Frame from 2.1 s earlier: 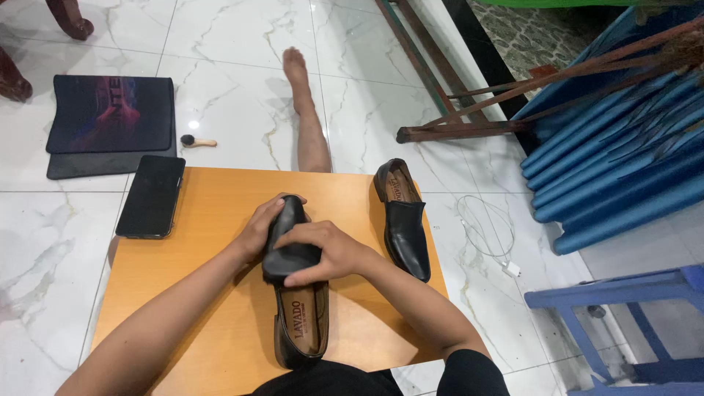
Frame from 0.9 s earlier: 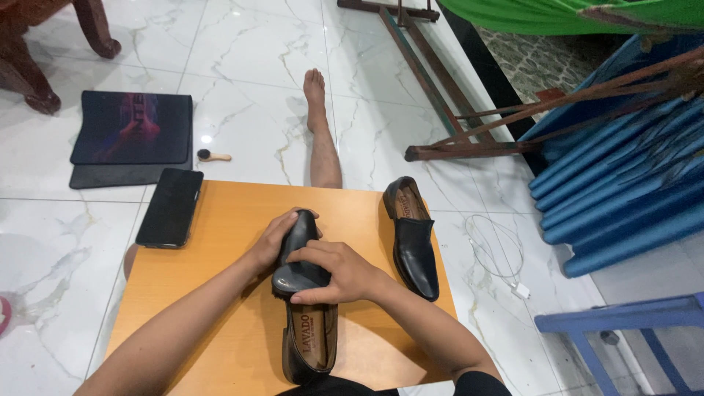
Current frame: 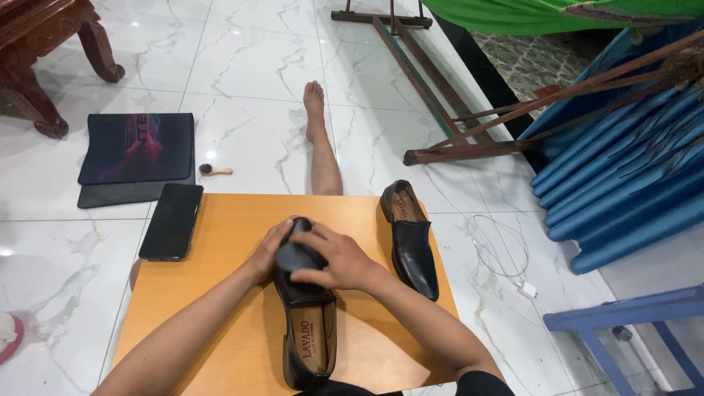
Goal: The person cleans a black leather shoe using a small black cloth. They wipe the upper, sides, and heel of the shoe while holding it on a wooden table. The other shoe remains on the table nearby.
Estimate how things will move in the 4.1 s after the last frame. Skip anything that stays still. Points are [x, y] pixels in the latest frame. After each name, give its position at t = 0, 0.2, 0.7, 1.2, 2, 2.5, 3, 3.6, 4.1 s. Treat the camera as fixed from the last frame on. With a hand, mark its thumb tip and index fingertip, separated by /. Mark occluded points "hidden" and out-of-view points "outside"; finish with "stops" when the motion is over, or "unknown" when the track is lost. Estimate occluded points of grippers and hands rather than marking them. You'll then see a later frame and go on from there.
small black polishing pad: [298, 259] [302, 253] [299, 272] [302, 265] [305, 276] [305, 286] [312, 269] [308, 286] [313, 273]
left hand: [297, 218]/[316, 219] [300, 222]/[316, 223] [305, 219]/[319, 221] [297, 219]/[317, 222] [293, 222]/[314, 225] [289, 223]/[313, 229] [298, 234]/[309, 234] stops
right hand: [296, 282]/[290, 242] [297, 270]/[297, 231] [296, 295]/[285, 255] [298, 286]/[289, 246] [299, 302]/[292, 258] [305, 311]/[288, 270] [313, 293]/[304, 254] [313, 315]/[292, 273] [315, 301]/[299, 259]

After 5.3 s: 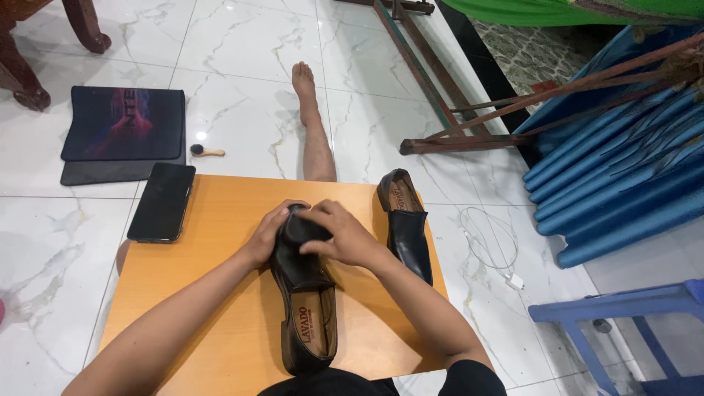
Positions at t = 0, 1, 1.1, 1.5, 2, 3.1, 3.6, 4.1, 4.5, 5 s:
black leather loafer: [304, 287] [306, 293] [307, 290] [302, 282] [298, 262] stops
small black polishing pad: [309, 231] [340, 240] [342, 239] [345, 239] [298, 278] [284, 290] [288, 277] [292, 269] [294, 266] [304, 249]
left hand: [288, 209]/[312, 207] [335, 317]/[332, 239] [331, 312]/[329, 247] [291, 270]/[319, 237] [302, 237]/[322, 219] [299, 250]/[321, 219] [307, 244]/[322, 219] [307, 244]/[319, 226] [306, 246]/[321, 222] [305, 242]/[316, 231]
right hand: [302, 254]/[298, 213] [340, 258]/[337, 228] [345, 257]/[343, 227] [349, 258]/[344, 223] [309, 312]/[280, 290] [267, 305]/[273, 271] [267, 293]/[279, 259] [267, 278]/[282, 248] [271, 275]/[283, 245] [285, 258]/[297, 232]

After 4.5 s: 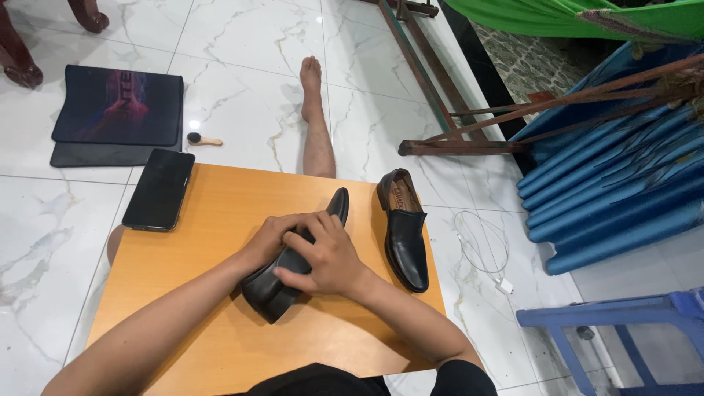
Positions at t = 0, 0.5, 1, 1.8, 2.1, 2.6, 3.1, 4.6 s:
small black polishing pad: [294, 261] [305, 244] [295, 258] [310, 237] [308, 255] [323, 240] [328, 208] [335, 222]
right hand: [270, 269]/[284, 239] [285, 252]/[297, 226] [275, 270]/[291, 239] [294, 244]/[298, 220] [290, 274]/[291, 243] [304, 264]/[303, 222] [308, 220]/[322, 188] [324, 245]/[324, 208]

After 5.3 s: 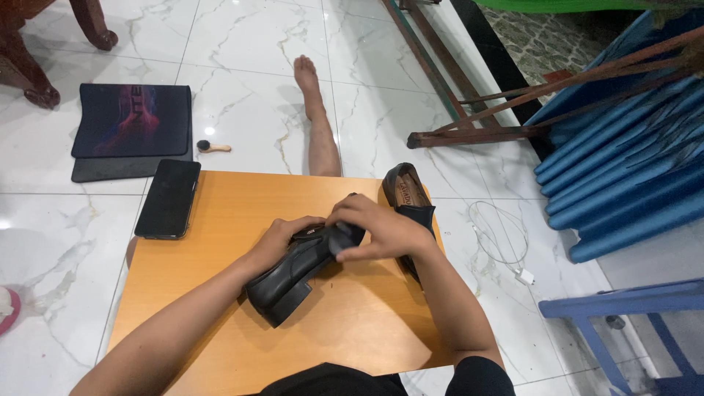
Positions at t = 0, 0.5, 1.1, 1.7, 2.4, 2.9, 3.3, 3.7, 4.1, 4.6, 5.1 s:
small black polishing pad: [344, 238] [340, 236] [287, 304] [306, 260] [273, 322] [274, 325] [292, 282] [305, 256] [307, 254] [313, 244] [332, 210]
right hand: [335, 261]/[330, 224] [330, 256]/[328, 225] [271, 329]/[275, 283] [286, 269]/[305, 241] [259, 334]/[267, 298] [261, 337]/[268, 301] [275, 295]/[290, 259] [285, 267]/[301, 236] [289, 266]/[302, 237] [298, 250]/[308, 224] [319, 211]/[336, 198]

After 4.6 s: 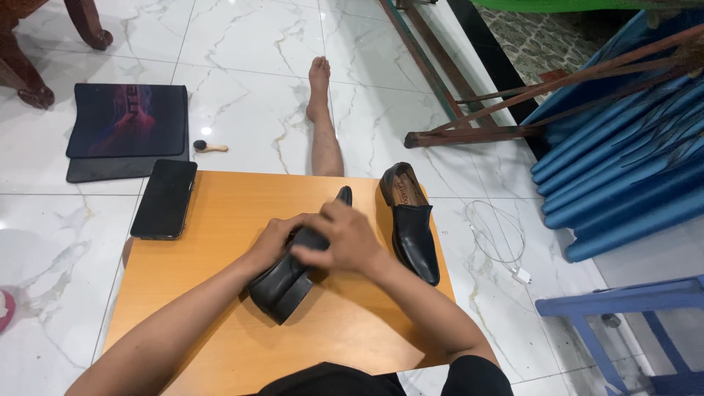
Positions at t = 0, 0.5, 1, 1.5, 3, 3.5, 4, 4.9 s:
black leather loafer: [298, 260] [298, 260] [295, 265] [295, 274] [294, 286] [295, 280] stops
small black polishing pad: [309, 242] [328, 209] [329, 208] [339, 223] [317, 220] [312, 238] [316, 239] [314, 249]
left hand: [298, 241]/[319, 225] [308, 240]/[319, 217] [302, 246]/[317, 220] [285, 275]/[316, 196] [291, 208]/[309, 194] [288, 203]/[308, 197] stops
right hand: [294, 249]/[304, 222] [315, 210]/[332, 197] [318, 207]/[328, 205] [327, 234]/[324, 208] [302, 231]/[329, 223] [298, 251]/[321, 240] [312, 246]/[318, 227] [312, 260]/[318, 243]

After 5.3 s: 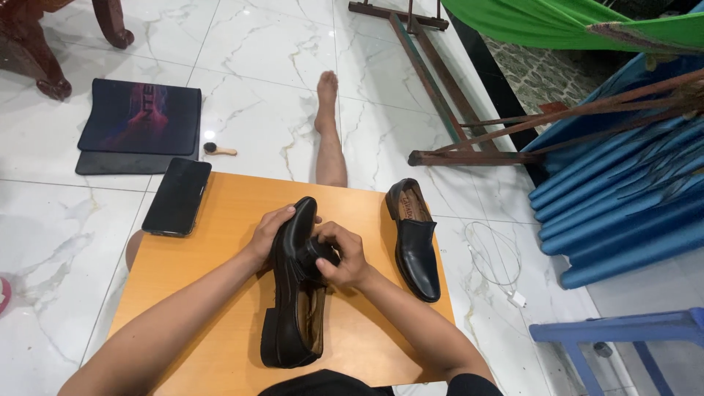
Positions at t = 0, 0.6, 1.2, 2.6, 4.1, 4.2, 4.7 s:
black leather loafer: [294, 286] [298, 286] [301, 287] [306, 296] stops
small black polishing pad: [320, 254] [323, 234] [303, 252] [305, 298] [310, 315] [302, 325] [304, 356]
left hand: [298, 209]/[315, 208] [294, 211]/[309, 212] [297, 212]/[308, 219] [311, 227]/[323, 218] stops
right hand: [315, 262]/[321, 244] [322, 232]/[316, 217] [305, 271]/[286, 238] [305, 322]/[285, 292] [308, 343]/[293, 308] [303, 351]/[283, 314] [315, 385]/[287, 358]

